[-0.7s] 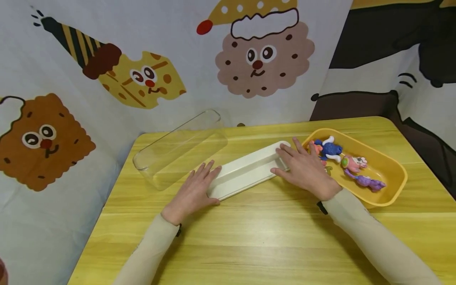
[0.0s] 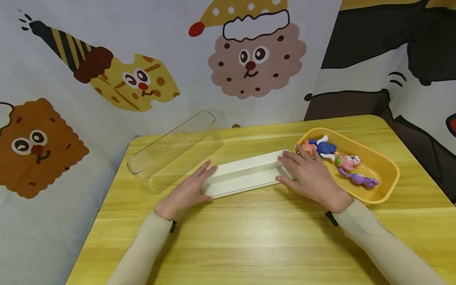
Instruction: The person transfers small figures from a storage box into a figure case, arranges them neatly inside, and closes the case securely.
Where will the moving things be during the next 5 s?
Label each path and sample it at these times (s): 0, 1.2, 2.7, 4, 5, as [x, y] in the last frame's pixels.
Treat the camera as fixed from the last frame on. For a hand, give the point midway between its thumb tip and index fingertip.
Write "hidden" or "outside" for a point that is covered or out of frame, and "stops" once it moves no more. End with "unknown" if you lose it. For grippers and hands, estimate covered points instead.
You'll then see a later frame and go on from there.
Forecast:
pink-headed figure with green and yellow body: [306, 150] [306, 150] [305, 150] [294, 145] [254, 161]
right hand: [281, 168] [324, 136] [305, 148] [297, 142] [255, 161]

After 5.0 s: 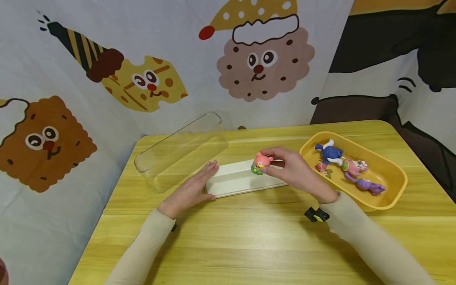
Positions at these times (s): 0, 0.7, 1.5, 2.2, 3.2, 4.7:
pink-headed figure with green and yellow body: [260, 163] [231, 178] [219, 183] stops
right hand: [261, 162] [231, 178] [219, 184] [215, 186] [231, 174] [336, 159]

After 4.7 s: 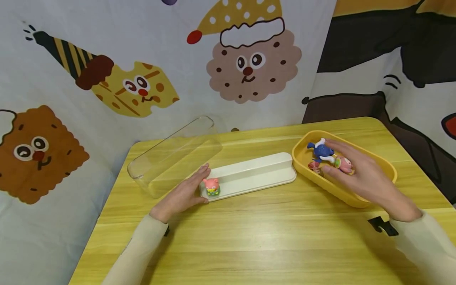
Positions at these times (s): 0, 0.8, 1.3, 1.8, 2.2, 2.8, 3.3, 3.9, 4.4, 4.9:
purple rabbit figure: [351, 177] [351, 177] [351, 177] [349, 179] [347, 178] [333, 172] [326, 173] [327, 174] [325, 175] [329, 169]
right hand: [326, 157] [345, 170] [346, 177] [349, 181] [348, 181] [335, 176] [328, 175] [330, 172] [330, 175] [335, 170]

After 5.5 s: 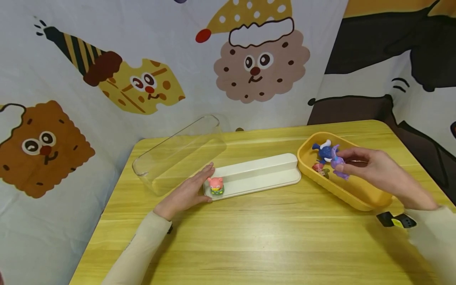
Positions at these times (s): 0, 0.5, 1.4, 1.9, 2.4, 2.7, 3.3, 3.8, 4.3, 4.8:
purple rabbit figure: [338, 164] [319, 161] [266, 167] [246, 172] [236, 178] [233, 179] [231, 181] stops
right hand: [339, 162] [321, 160] [265, 167] [244, 173] [234, 179] [232, 180] [230, 182] [231, 182] [231, 182] [239, 176]

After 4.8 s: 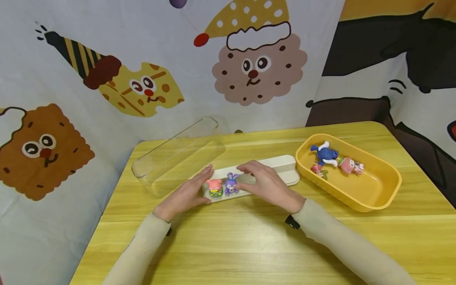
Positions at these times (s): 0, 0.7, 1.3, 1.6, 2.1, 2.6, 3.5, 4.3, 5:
small olive-green and pink figure: [319, 171] [319, 171] [319, 171] [319, 171] [319, 171] [319, 171] [320, 171] [323, 168] [329, 162]
right hand: [238, 178] [274, 167] [313, 158] [325, 158] [328, 161] [328, 164] [322, 173] [323, 170] [333, 164]

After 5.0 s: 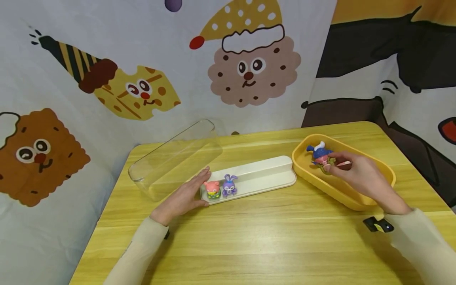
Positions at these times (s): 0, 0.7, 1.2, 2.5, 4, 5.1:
small olive-green and pink figure: [324, 162] [304, 160] [288, 162] [251, 177] [245, 183] [244, 183]
right hand: [329, 163] [307, 161] [289, 160] [252, 177] [244, 183] [248, 180]

